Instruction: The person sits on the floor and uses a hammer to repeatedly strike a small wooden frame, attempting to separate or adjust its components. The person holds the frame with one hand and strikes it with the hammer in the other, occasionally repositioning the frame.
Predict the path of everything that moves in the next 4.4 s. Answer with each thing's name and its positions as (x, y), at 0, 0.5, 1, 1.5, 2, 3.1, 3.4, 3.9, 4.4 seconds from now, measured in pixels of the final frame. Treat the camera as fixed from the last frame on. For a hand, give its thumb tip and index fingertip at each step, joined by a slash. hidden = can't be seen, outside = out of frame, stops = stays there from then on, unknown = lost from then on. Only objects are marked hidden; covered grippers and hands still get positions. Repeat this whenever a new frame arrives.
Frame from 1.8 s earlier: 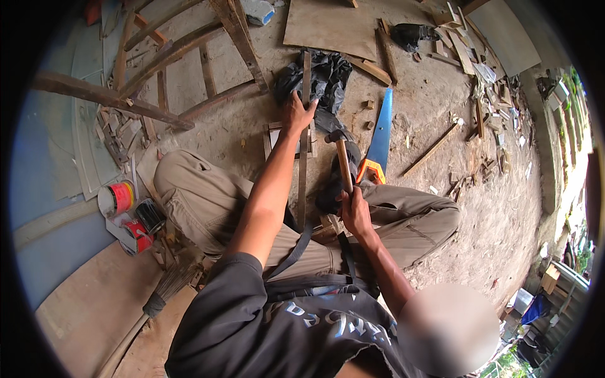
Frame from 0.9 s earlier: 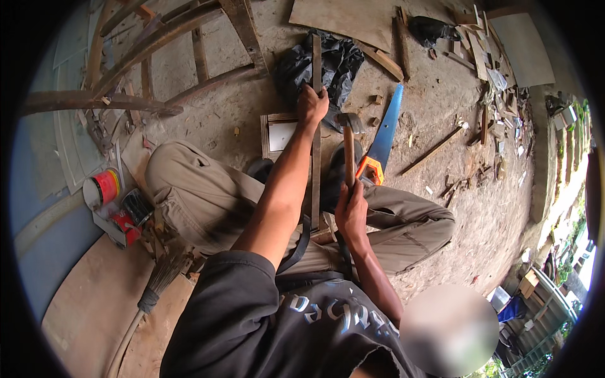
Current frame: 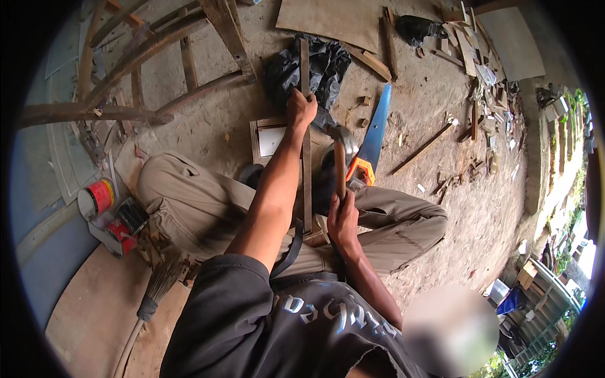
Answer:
claw hammer with wooden handle: (340, 165) (333, 172) (341, 168) (346, 171) (344, 168) (331, 164) (328, 166) (324, 159) (311, 160)
long wooden plank: (306, 132) (306, 133) (301, 132) (294, 128) (296, 122) (292, 133) (290, 133) stops
left hand: (311, 93)/(299, 93) (310, 93)/(298, 92) (311, 88)/(300, 95) (290, 77)/(296, 82) (298, 72)/(302, 84) (293, 88)/(291, 99) (294, 90)/(294, 101) stops
right hand: (335, 197)/(340, 194) (331, 198)/(337, 201) (345, 190)/(337, 198) (339, 193)/(336, 200) (339, 193)/(330, 201) (325, 197)/(328, 200) (325, 199)/(328, 199) (323, 191)/(328, 194) (320, 191)/(328, 193)

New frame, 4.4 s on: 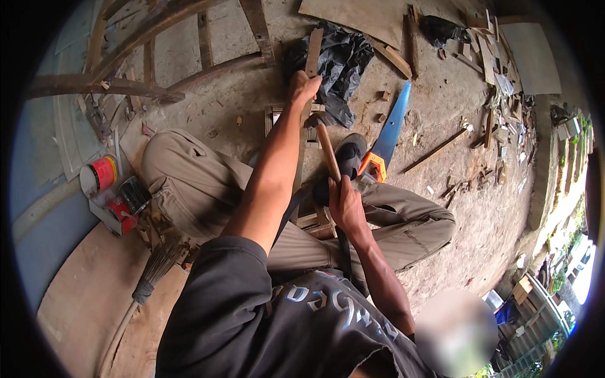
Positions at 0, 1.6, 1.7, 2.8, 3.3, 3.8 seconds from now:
claw hammer with wooden handle: (328, 151) (410, 265) (413, 270) (438, 297) (445, 322) (448, 292)
long wooden plank: (305, 118) (331, 118) (334, 122) (452, 222) (412, 226) (356, 144)
left hand: (319, 81)/(315, 91) outside/(349, 42) outside/(353, 45) (494, 192)/(462, 203) (487, 130)/(456, 174) (387, 45)/(379, 80)
right hand: (334, 183)/(342, 186) (441, 262)/(437, 253) (451, 263)/(442, 256) (554, 244)/(517, 254) (534, 315)/(505, 315) (536, 274)/(504, 280)

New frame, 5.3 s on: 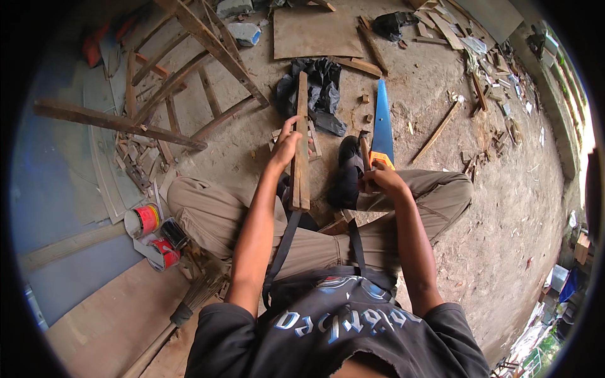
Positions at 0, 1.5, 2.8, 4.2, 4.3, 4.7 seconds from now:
claw hammer with wooden handle: (366, 159) (373, 151) (364, 148) (345, 170) (348, 172) (351, 169)
long wooden plank: (302, 142) (311, 87) (313, 79) (307, 87) stops
left hand: (298, 134)/(299, 117) (317, 62)/(315, 65) (308, 14)/(314, 41) (284, 30)/(298, 47) (285, 30)/(299, 48) (289, 30)/(304, 50)
right hand: (365, 172)/(362, 170) (367, 177)/(367, 172) (359, 176)/(359, 169) (356, 175)/(351, 182) stops

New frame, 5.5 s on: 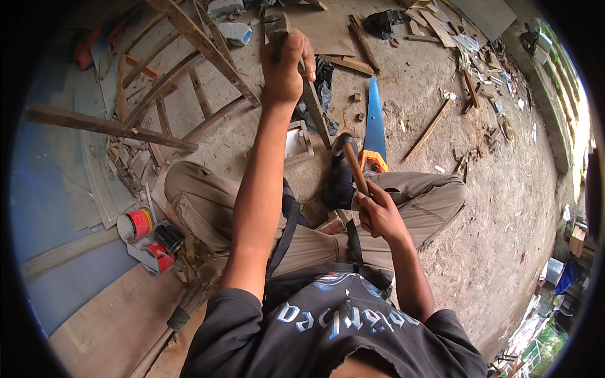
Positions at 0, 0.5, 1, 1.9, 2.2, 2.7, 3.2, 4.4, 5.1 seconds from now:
claw hammer with wooden handle: (356, 170) (335, 174) (355, 168) (343, 157) (354, 157) (339, 154) (346, 163) (370, 158) (367, 147)
long wooden plank: (307, 91) (297, 92) (296, 93) (290, 89) (281, 88) (280, 83) (301, 91) (346, 103) (330, 91)
left hand: (290, 36)/(304, 53) (278, 37)/(293, 53) (278, 31)/(294, 49) (251, 35)/(275, 51) (237, 38)/(263, 53) (235, 32)/(261, 47) (272, 58)/(300, 68) (387, 71)/(367, 87) (344, 48)/(352, 68)
right hand: (362, 192)/(357, 181) (354, 214)/(355, 186) (360, 194)/(365, 179) (349, 189)/(352, 169) (356, 187)/(359, 171) (344, 185)/(349, 164) (360, 187)/(354, 170) (395, 152)/(388, 152) (391, 149)/(387, 145)

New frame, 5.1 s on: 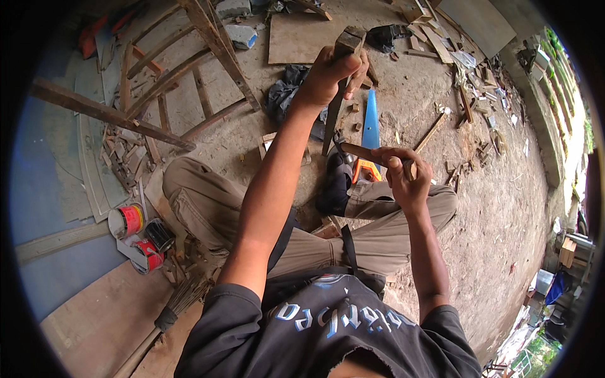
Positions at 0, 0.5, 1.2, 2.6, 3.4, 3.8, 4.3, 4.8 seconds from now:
claw hammer with wooden handle: (366, 154) (364, 153) (365, 151) (367, 148) (357, 137) (355, 136) (355, 138) (348, 132)
long wooden plank: (337, 97) (333, 93) (335, 104) (334, 105) (329, 111) (329, 112) (333, 111) (318, 105)
left hand: (355, 58)/(358, 78) (342, 53)/(354, 69) (350, 76)/(363, 82) (364, 83)/(361, 83) (360, 93)/(354, 91) (370, 89)/(358, 92) (375, 89)/(355, 92) (345, 76)/(340, 80)
right hand: (389, 156)/(385, 152) (397, 159)/(389, 161) (448, 156)/(400, 148) (433, 135)/(411, 142) (397, 82)/(380, 103) (390, 78)/(371, 104) (381, 75)/(364, 99) (355, 62)/(345, 83)

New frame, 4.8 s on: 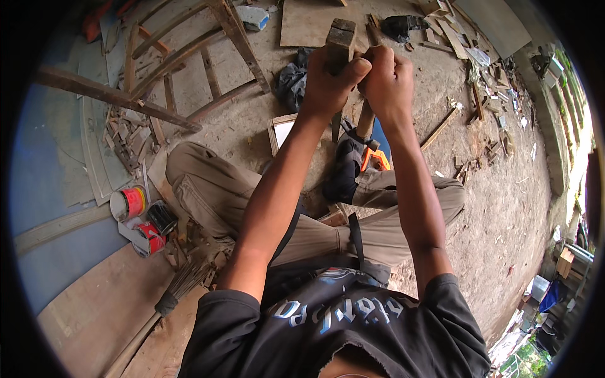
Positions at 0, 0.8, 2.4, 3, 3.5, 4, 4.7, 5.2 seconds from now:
claw hammer with wooden handle: (366, 120) (380, 127) (370, 154) (347, 173) (353, 162) (345, 147) (337, 150) (338, 142)
long wooden plank: (338, 90) (348, 88) (329, 75) (322, 77) (261, 111) (265, 136) (304, 134) (318, 122)
left hand: (370, 62)/(362, 66) (368, 55)/(356, 65) (341, 10)/(320, 3) (329, 15)/(316, 21) (208, 90)/(208, 88) (189, 153)/(207, 141) (280, 139)/(257, 130) (299, 155)/(277, 163)
right hand: (378, 50)/(365, 70) (432, 99)/(412, 113) (414, 142)/(394, 145) (356, 176)/(359, 181) (355, 179)/(355, 184) (338, 163)/(342, 172) (334, 170)/(338, 176) (336, 163)/(335, 171)

